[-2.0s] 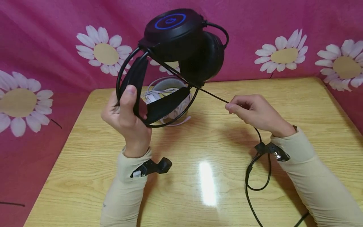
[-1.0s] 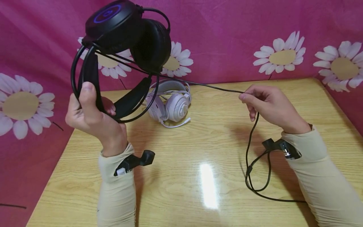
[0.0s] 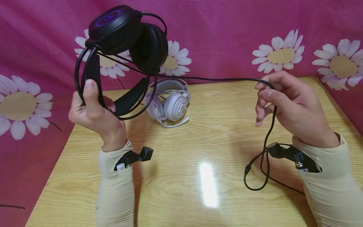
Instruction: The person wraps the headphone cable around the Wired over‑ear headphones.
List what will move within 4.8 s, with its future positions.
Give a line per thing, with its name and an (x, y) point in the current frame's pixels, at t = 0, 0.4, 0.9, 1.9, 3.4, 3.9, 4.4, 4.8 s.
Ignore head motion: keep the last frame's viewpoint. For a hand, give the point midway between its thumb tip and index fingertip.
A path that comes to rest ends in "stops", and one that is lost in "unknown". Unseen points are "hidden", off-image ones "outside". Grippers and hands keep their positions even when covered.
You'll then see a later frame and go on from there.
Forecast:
black over-ear headphones: (121, 62) (129, 64) (149, 68) (181, 79) (219, 106) (224, 119) (227, 129) (227, 138)
black headphone cable: (269, 86) (270, 85) (274, 91) (277, 98) (275, 93) (276, 92) (271, 95) (266, 99)
left hand: (102, 90) (109, 91) (126, 92) (163, 93) (199, 123) (201, 131) (204, 143) (209, 153)
right hand: (260, 92) (262, 90) (265, 94) (265, 100) (262, 97) (262, 95) (254, 97) (249, 106)

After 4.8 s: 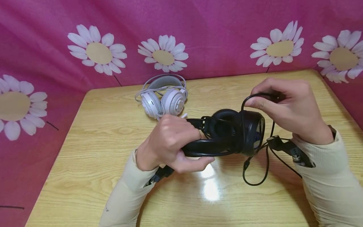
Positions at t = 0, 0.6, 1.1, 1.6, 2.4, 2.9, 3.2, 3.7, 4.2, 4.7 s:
black over-ear headphones: (224, 136) (233, 151) (238, 158) (239, 160) (240, 149) (230, 118) (215, 98) (195, 79) (183, 71) (176, 69)
black headphone cable: (264, 95) (256, 101) (241, 108) (239, 109) (233, 107) (221, 103) (215, 101) (205, 98) (205, 95) (208, 95)
left hand: (206, 151) (198, 165) (198, 171) (197, 172) (184, 166) (169, 144) (161, 127) (148, 112) (141, 101) (140, 94)
right hand: (246, 102) (244, 109) (237, 105) (236, 103) (232, 96) unknown

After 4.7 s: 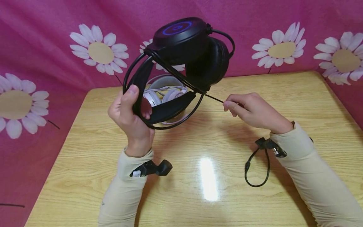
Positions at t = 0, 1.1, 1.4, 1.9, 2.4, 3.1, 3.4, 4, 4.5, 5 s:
black over-ear headphones: (178, 69) (161, 66) (159, 65) (152, 64) (145, 65) (154, 67) (165, 71) (185, 82) (199, 91) (210, 100)
black headphone cable: (209, 96) (219, 95) (222, 95) (230, 94) (243, 92) (258, 92) (264, 100) (271, 98) stops
left hand: (141, 94) (127, 91) (126, 90) (121, 91) (121, 88) (127, 87) (137, 90) (162, 93) (181, 99) (191, 110)
right hand: (225, 108) (236, 109) (240, 111) (251, 113) (272, 108) (301, 118) (310, 126) (295, 113) (280, 107) (274, 104)

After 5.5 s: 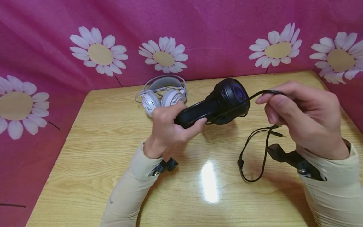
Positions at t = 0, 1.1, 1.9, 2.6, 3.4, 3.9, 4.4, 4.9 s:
black over-ear headphones: (214, 107) (219, 126) (228, 150) (234, 154) (239, 158) (230, 121) (202, 83) (179, 70)
black headphone cable: (267, 92) (266, 85) (248, 101) (239, 111) (237, 126) (218, 109) (202, 95) (196, 88)
left hand: (197, 119) (200, 138) (197, 159) (198, 163) (193, 163) (178, 137) (158, 112) (136, 105)
right hand: (266, 100) (262, 92) (247, 104) (236, 104) (230, 112) unknown

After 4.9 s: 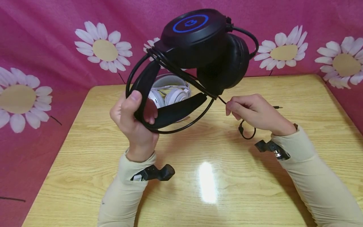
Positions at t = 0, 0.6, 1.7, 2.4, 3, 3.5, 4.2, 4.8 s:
black over-ear headphones: (188, 68) (174, 66) (175, 72) (192, 82) (204, 91) (216, 105) (224, 114) (227, 131)
black headphone cable: (201, 87) (205, 88) (210, 91) (221, 104) (227, 113) (234, 117) (248, 99) (252, 104)
left hand: (143, 102) (135, 90) (145, 89) (168, 91) (183, 97) (197, 109) (203, 121) (202, 137)
right hand: (229, 110) (229, 114) (246, 113) (257, 120) (251, 115) (252, 107) (251, 98) (251, 102)

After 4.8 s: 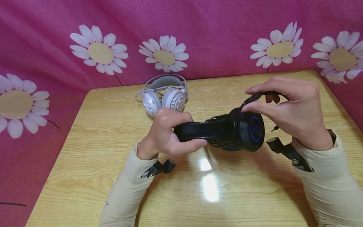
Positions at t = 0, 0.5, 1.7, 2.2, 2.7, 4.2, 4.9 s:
black over-ear headphones: (222, 131) (227, 150) (236, 158) (220, 104) (200, 77) (193, 74) (199, 75)
black headphone cable: (247, 102) (252, 125) (239, 136) (218, 112) (200, 92) (194, 80) (200, 82)
left hand: (198, 137) (192, 152) (184, 152) (164, 118) (150, 106) (153, 99) (159, 102)
right hand: (245, 101) (250, 104) (233, 107) unknown

